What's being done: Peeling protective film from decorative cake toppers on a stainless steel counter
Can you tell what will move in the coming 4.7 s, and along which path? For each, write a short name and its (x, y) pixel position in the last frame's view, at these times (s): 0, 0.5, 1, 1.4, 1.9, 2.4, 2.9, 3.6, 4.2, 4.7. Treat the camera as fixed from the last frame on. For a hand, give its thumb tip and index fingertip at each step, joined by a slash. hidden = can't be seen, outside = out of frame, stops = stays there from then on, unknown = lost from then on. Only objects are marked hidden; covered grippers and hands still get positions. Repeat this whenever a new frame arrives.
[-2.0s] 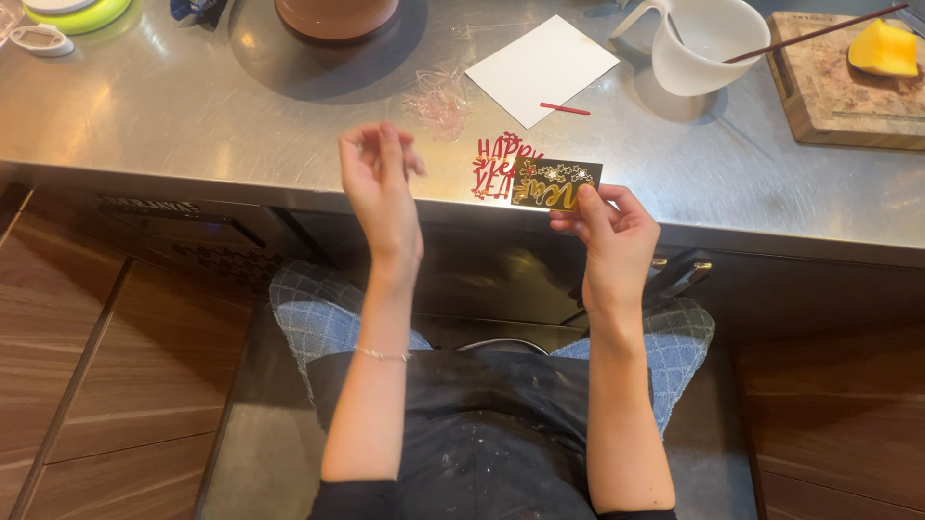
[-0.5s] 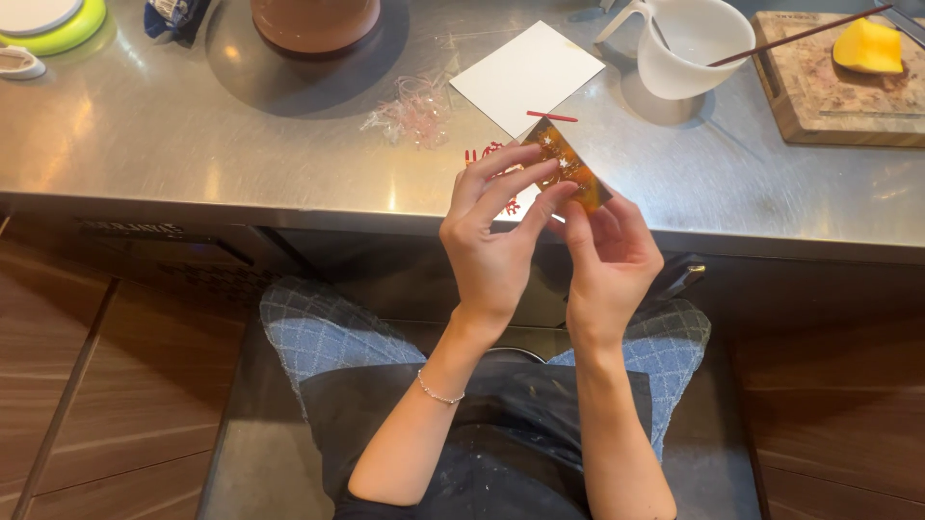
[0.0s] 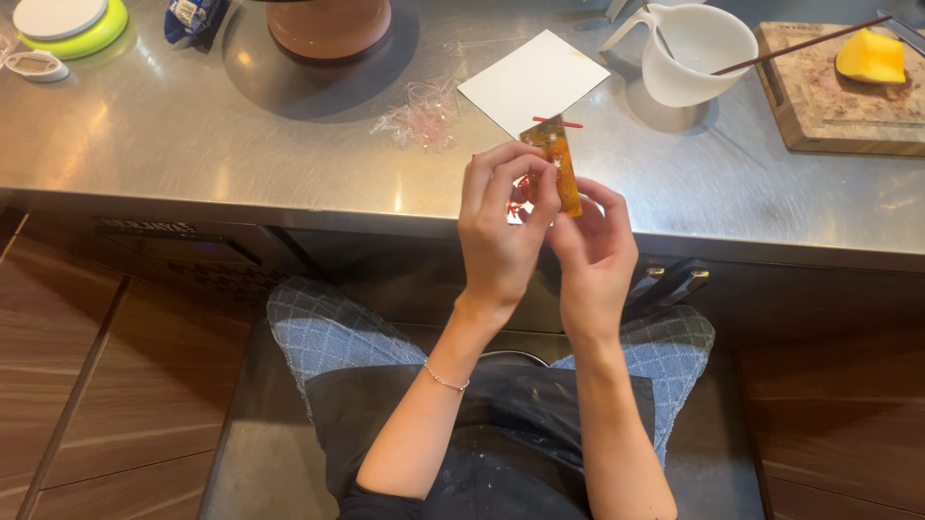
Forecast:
gold mirrored "new" cake topper: (552, 165) (569, 189) (568, 186) (530, 200) (531, 214) (530, 217) (528, 219) stops
left hand: (553, 167)/(550, 166) (524, 177)/(522, 179) (447, 145)/(411, 74) (544, 181)/(541, 166) (564, 212)/(562, 187) (561, 218)/(564, 190) (560, 219)/(562, 190) (558, 220)/(561, 192) (561, 219)/(565, 190) (554, 223)/(564, 197)
right hand: (554, 211)/(572, 178) (583, 199)/(584, 180) (582, 198)/(586, 185) (575, 200)/(572, 192) (574, 213)/(568, 210) (562, 220)/(560, 219) (561, 224)/(559, 223) (561, 223)/(558, 222) (561, 220)/(560, 223) (559, 229)/(557, 230)

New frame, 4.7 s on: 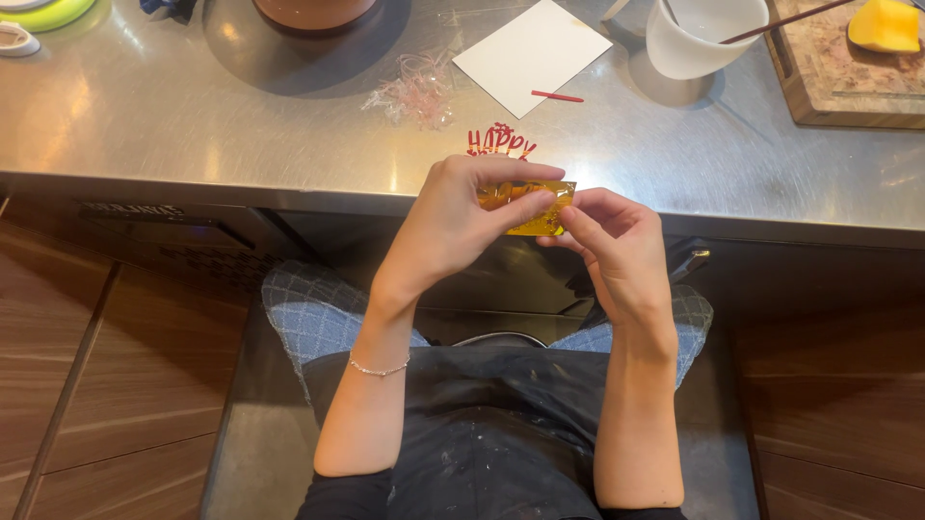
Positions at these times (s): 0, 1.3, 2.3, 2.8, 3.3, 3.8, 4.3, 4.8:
gold mirrored "new" cake topper: (528, 202) (530, 200) (516, 232) (519, 238) (522, 230) (521, 228) (532, 232) (534, 215)
left hand: (556, 200)/(566, 172) (561, 201)/(576, 175) (537, 203)/(534, 188) (542, 210)/(536, 198) (539, 203)/(529, 188) (535, 201)/(531, 192) (538, 205)/(535, 191) (528, 194)/(527, 182)
right hand: (560, 207)/(558, 208) (561, 208)/(558, 209) (549, 189)/(542, 191) (548, 195)/(543, 200) (547, 188)/(551, 187) (548, 187)/(550, 188) (552, 189)/(569, 177) (537, 197)/(542, 190)

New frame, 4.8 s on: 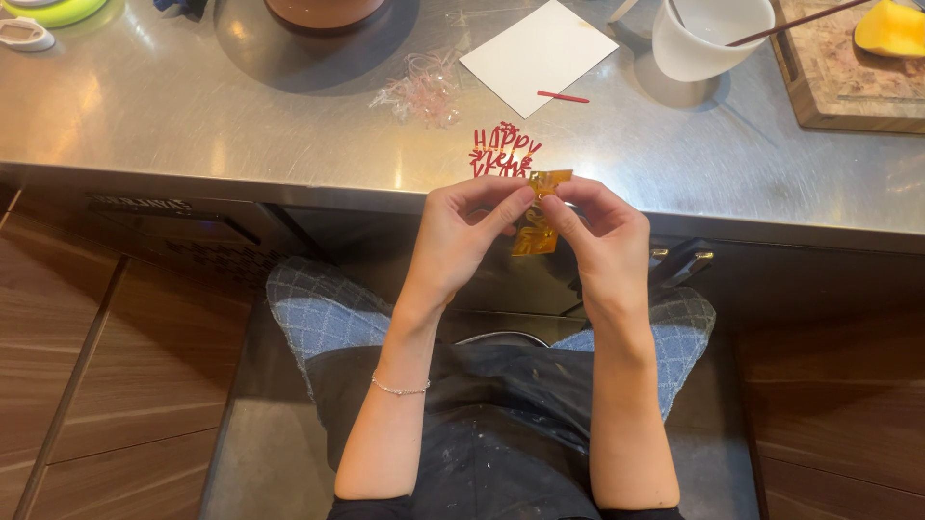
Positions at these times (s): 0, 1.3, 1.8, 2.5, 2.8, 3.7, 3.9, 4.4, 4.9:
gold mirrored "new" cake topper: (539, 214) (531, 213) (523, 213) (552, 174) (548, 181) (462, 149) (472, 150) (525, 150) (546, 135)
left hand: (533, 193)/(533, 181) (528, 181)/(521, 178) (522, 178)/(516, 175) (541, 185)/(539, 178) (529, 182)/(528, 179) (431, 145)/(432, 148) (446, 145)/(445, 148) (502, 129)/(500, 122) (525, 161)/(533, 159)
right hand: (542, 196)/(548, 190) (531, 198)/(541, 192) (524, 205)/(533, 201) (545, 186)/(552, 185) (559, 187)/(564, 194) (578, 135)/(595, 110) (602, 102)/(592, 92) (534, 172)/(535, 159) (553, 156)/(542, 147)

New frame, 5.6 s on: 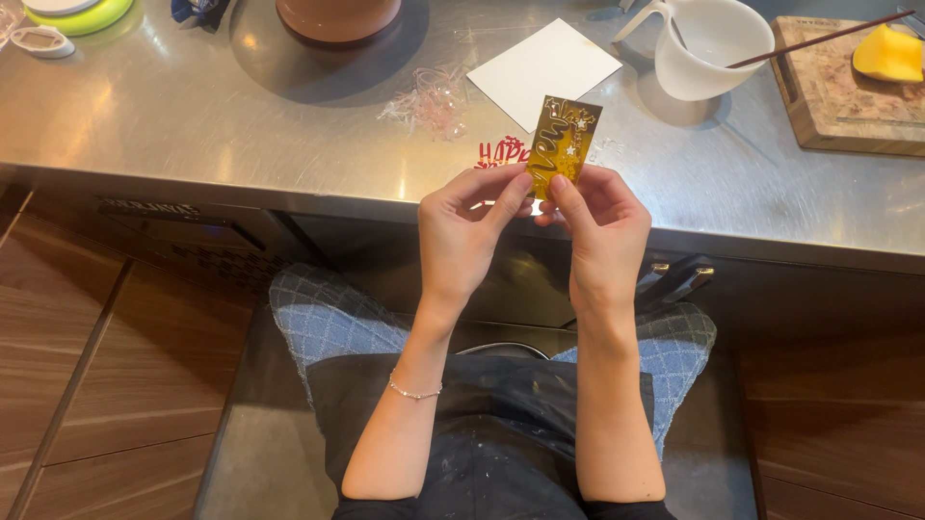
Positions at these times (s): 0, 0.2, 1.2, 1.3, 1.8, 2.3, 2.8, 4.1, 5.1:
gold mirrored "new" cake topper: (558, 147) (560, 146) (560, 143) (560, 143) (556, 142) (534, 195) (534, 197) (523, 242) (518, 244)
left hand: (532, 178)/(528, 163) (531, 178)/(527, 162) (523, 171)/(522, 150) (523, 171)/(521, 151) (524, 171)/(515, 153) (531, 181)/(521, 161) (529, 179)/(521, 161) (536, 211)/(536, 201) (532, 214)/(533, 205)
right hand: (553, 176)/(559, 165) (553, 175)/(561, 165) (563, 176)/(565, 166) (565, 175)/(566, 166) (554, 179)/(551, 183) (546, 178)/(550, 179) (549, 178)/(553, 181) (550, 199)/(548, 202) (549, 201)/(547, 205)

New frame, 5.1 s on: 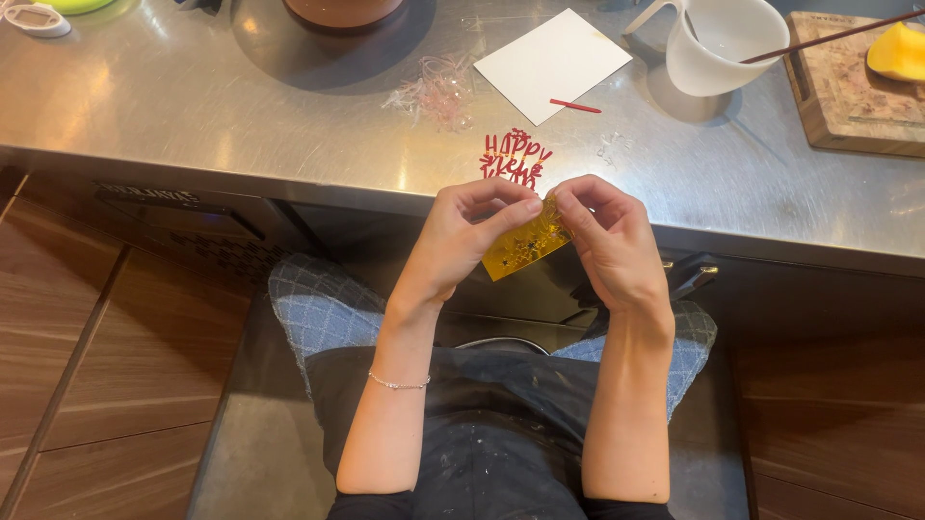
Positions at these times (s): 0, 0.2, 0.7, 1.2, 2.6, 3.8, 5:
gold mirrored "new" cake topper: (526, 238) (525, 237) (512, 220) (523, 229) (532, 245) (538, 244) (524, 181)
left hand: (542, 207)/(542, 198) (543, 206)/(544, 196) (528, 183)/(529, 181) (535, 196)/(534, 193) (549, 211)/(550, 205) (555, 215)/(555, 206) (513, 166)/(510, 156)
right hand: (558, 195)/(555, 199) (557, 194)/(554, 198) (540, 189)/(539, 188) (557, 193)/(545, 190) (557, 206)/(556, 199) (562, 197)/(558, 198) (530, 198)/(553, 152)

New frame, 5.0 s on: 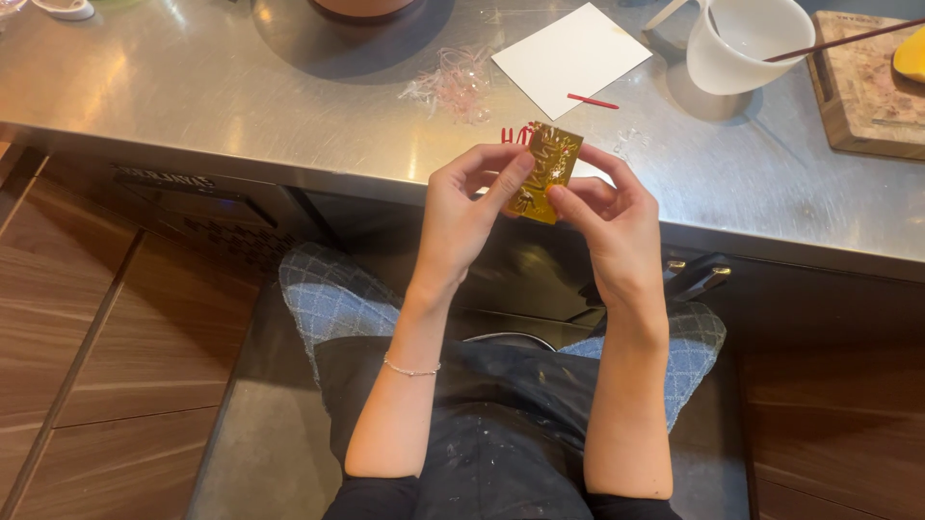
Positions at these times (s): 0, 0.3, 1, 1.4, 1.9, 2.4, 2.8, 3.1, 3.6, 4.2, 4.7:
gold mirrored "new" cake topper: (543, 173) (552, 160) (573, 142) (564, 136) (572, 128) (580, 123) (551, 124) (554, 122) (559, 122) (540, 125) (594, 141)
gold star-patterned offcut: hidden hidden hidden hidden hidden hidden hidden hidden hidden (636, 125) (644, 153)
left hand: (535, 158)/(531, 148) (549, 171)/(541, 157) (564, 186)/(540, 150) (560, 184)/(531, 156) (558, 174)/(526, 143) (562, 173)/(550, 151) (562, 169)/(546, 153) (563, 167)/(554, 152) (566, 168)/(560, 150) (553, 166)/(538, 150) (581, 186)/(566, 170)
right hand: (549, 191)/(573, 145) (563, 179)/(575, 150) (578, 167)/(593, 153) (559, 175)/(582, 148) (568, 173)/(582, 155) (576, 168)/(587, 149) (556, 175)/(575, 147) (564, 172)/(581, 146) (573, 172)/(576, 150) (632, 165)/(679, 142) (585, 170)/(583, 172)

